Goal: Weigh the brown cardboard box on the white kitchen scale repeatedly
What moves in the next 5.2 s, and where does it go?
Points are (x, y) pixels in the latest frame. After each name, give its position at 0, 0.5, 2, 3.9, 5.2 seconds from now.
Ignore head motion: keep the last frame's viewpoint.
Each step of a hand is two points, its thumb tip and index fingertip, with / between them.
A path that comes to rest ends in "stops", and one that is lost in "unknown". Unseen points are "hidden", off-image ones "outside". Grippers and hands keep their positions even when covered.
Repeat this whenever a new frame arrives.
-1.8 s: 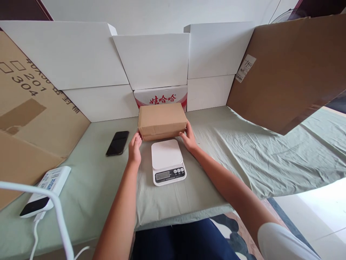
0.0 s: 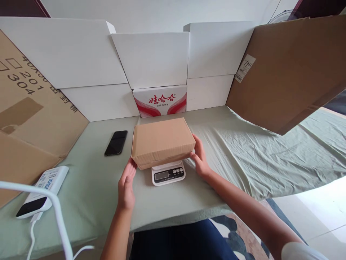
small brown cardboard box: (162, 142) (162, 139) (163, 125) (165, 123) (164, 142)
left hand: (128, 174)/(132, 158) (128, 169)/(132, 155) (137, 136)/(141, 132) (146, 137)/(147, 132) (134, 169)/(136, 159)
right hand: (191, 152)/(192, 135) (188, 150)/(190, 133) (183, 131)/(182, 121) (180, 131)/(182, 118) (187, 154)/(190, 136)

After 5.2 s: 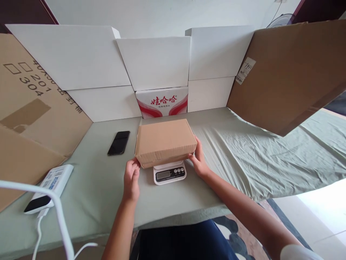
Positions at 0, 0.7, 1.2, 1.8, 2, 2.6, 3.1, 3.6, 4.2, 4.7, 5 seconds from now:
small brown cardboard box: (165, 142) (165, 142) (165, 142) (162, 119) (159, 122) (162, 126) (162, 126) (161, 122) (167, 142) stops
left hand: (136, 168)/(138, 158) (125, 166)/(130, 154) (136, 166)/(139, 154) (137, 133)/(139, 129) (137, 134)/(140, 131) (123, 136)/(126, 130) (144, 136)/(145, 134) unknown
right hand: (188, 153)/(191, 136) (199, 146)/(201, 131) (193, 151)/(195, 132) (183, 127)/(186, 112) (176, 129)/(179, 116) (181, 129)/(184, 118) (176, 132)/(178, 119) (177, 132)/(181, 118) (187, 152)/(191, 136) stops

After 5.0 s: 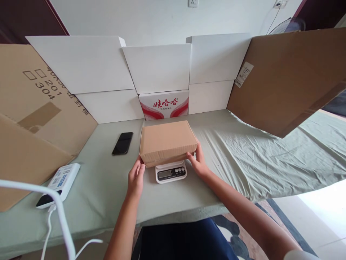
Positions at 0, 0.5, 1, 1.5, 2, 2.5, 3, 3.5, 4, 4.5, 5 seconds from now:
small brown cardboard box: (168, 143) (167, 143) (167, 143) (167, 143) (166, 142) (163, 120) (166, 126) (166, 126) (164, 123) (169, 136) (168, 140)
left hand: (144, 163)/(144, 154) (137, 163)/(134, 151) (138, 163)/(135, 152) (141, 164)/(142, 153) (140, 163)/(143, 154) (140, 131)/(145, 127) (142, 133)/(149, 130) (136, 135)/(145, 131) (135, 135)/(145, 130) (132, 160)/(144, 148) (128, 166)/(140, 154)
right hand: (188, 153)/(192, 137) (195, 150)/(198, 135) (193, 150)/(193, 137) (192, 150)/(192, 137) (191, 151)/(191, 137) (182, 124)/(182, 115) (180, 128)/(183, 120) (182, 128)/(184, 122) (176, 133)/(182, 120) (185, 147)/(189, 133) (186, 152)/(190, 136)

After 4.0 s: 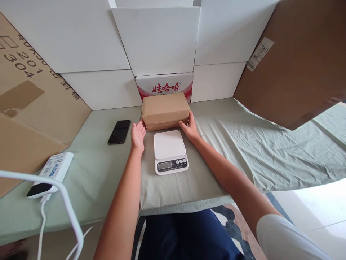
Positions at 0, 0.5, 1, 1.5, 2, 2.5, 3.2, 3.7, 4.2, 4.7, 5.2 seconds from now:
small brown cardboard box: (165, 111) (171, 125) (169, 129) (170, 130) (170, 130) (169, 131) (169, 130) (164, 109) (165, 114) stops
left hand: (133, 123)/(144, 119) (130, 151)/(142, 138) (125, 157)/(139, 145) (123, 158)/(140, 146) (120, 159)/(137, 143) (124, 157)/(139, 142) (129, 155)/(142, 142) (135, 120)/(143, 116) (133, 122)/(141, 120) (129, 123)/(138, 120) (148, 126)/(148, 119)
right hand: (179, 122)/(185, 108) (189, 137)/(193, 123) (190, 143)/(195, 126) (192, 143)/(196, 127) (196, 141)/(199, 125) (195, 141)/(198, 126) (194, 140)/(196, 125) (183, 115)/(185, 105) (190, 115)/(195, 109) (194, 114)/(194, 110) (181, 122)/(183, 109)

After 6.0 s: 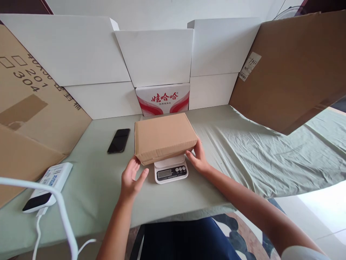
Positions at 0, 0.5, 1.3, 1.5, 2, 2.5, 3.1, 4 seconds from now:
small brown cardboard box: (165, 138) (165, 139) (166, 139) (166, 139) (166, 139) (166, 140) (165, 139) (162, 122)
left hand: (147, 167)/(139, 151) (146, 166)/(138, 150) (134, 164)/(130, 149) (134, 163)/(131, 150) (135, 164)/(135, 151) (138, 164)/(138, 151) (139, 164)/(139, 152) (139, 131)/(145, 130)
right hand: (187, 150)/(190, 133) (188, 152)/(191, 136) (195, 145)/(197, 132) (195, 146)/(197, 132) (195, 147)/(195, 133) (194, 147)/(194, 133) (193, 148)/(192, 134) (180, 126)/(182, 118)

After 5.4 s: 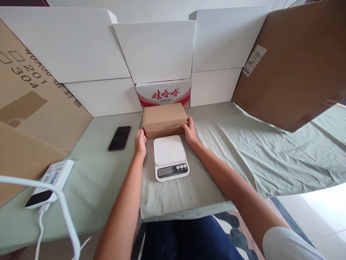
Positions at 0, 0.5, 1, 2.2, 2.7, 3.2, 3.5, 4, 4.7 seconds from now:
small brown cardboard box: (165, 120) (165, 120) (165, 120) (169, 137) (169, 138) (169, 138) (169, 138) (169, 138) (170, 128)
left hand: (141, 129)/(146, 127) (140, 129)/(144, 126) (140, 128)/(144, 126) (141, 166)/(143, 152) (140, 164)/(142, 150) (132, 164)/(133, 148) (132, 164)/(134, 148) (133, 164)/(136, 148) (135, 153)/(141, 142)
right hand: (182, 124)/(183, 117) (183, 123)/(185, 117) (182, 124)/(184, 117) (194, 149)/(196, 133) (193, 148)/(195, 133) (206, 141)/(208, 127) (206, 139)/(205, 128) (203, 142)/(198, 130) (197, 136)/(197, 121)

